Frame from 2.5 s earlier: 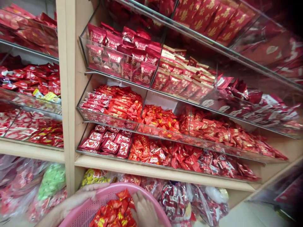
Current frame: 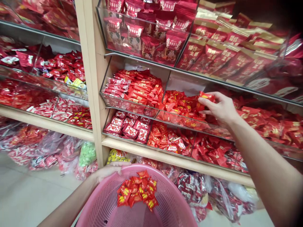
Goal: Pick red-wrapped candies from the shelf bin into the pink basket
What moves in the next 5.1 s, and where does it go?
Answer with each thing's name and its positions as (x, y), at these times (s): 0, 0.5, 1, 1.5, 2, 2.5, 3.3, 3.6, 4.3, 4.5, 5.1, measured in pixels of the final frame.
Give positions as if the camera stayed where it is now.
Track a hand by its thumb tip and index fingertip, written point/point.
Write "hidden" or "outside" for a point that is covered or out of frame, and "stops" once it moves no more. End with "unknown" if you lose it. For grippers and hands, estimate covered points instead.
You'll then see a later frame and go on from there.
pink plastic basket: (135, 207) (135, 216) outside outside outside (128, 226) outside outside (127, 226) (128, 224) (128, 222)
handful of red-wrapped candies: (206, 98) (181, 160) (142, 193) (142, 183) (143, 183) (151, 183) (159, 189) (156, 208) (155, 204) (155, 202) (158, 205)
left hand: (121, 175)/(131, 164) (120, 177)/(131, 165) (116, 185)/(129, 172) (138, 186)/(141, 174) (137, 189)/(142, 182) (125, 186)/(132, 181) (123, 174)/(124, 170) (123, 177)/(124, 173) (123, 176)/(124, 173) (123, 176)/(124, 173) (123, 180)/(129, 175)
right hand: (198, 99)/(202, 96) (191, 153)/(176, 151) (147, 181)/(140, 183) (148, 173)/(145, 174) (147, 175)/(146, 176) (154, 174)/(153, 174) (153, 189)/(155, 188) (155, 212)/(160, 214) (154, 205)/(160, 204) (154, 203)/(159, 202) (167, 209)/(162, 209)

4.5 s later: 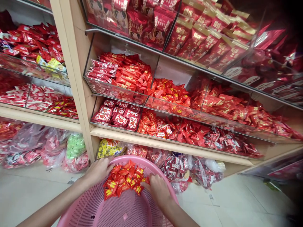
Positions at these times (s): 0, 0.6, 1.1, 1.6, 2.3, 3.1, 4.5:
pink plastic basket: (121, 201) (121, 198) (121, 195) (121, 200) (122, 193) (121, 194) hidden
handful of red-wrapped candies: (145, 181) (148, 183) (149, 189) hidden hidden hidden hidden
left hand: (114, 163)/(116, 160) (115, 166)/(120, 161) (107, 166)/(116, 155) stops
right hand: (145, 182)/(149, 181) (156, 185)/(151, 186) (150, 180)/(149, 182) (140, 175)/(141, 169) (145, 174)/(145, 173) (138, 172)/(135, 167) (116, 187)/(118, 165)

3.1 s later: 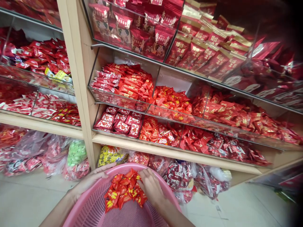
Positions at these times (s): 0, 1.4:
right hand: (140, 180)/(137, 175) (117, 197)/(120, 173)

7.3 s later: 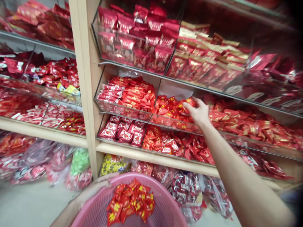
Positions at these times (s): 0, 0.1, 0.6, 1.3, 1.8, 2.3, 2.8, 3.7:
pink plastic basket: (129, 208) (127, 214) outside outside outside outside outside outside
handful of red-wrapped candies: (189, 103) (189, 104) (156, 176) (136, 216) (128, 212) (129, 212) hidden hidden
left hand: (113, 185)/(119, 174) (111, 188)/(119, 176) (112, 188)/(119, 176) (111, 190)/(119, 176) stops
right hand: (183, 104)/(189, 98) (185, 103)/(192, 96) (163, 172)/(158, 168) (133, 204)/(130, 204) (122, 221)/(127, 200) (125, 221)/(127, 202) outside/(132, 222) (130, 206)/(132, 194)

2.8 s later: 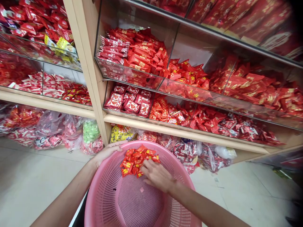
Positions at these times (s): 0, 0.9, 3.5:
right hand: (143, 178)/(143, 171) (140, 161)/(141, 153) (188, 79)/(186, 65)

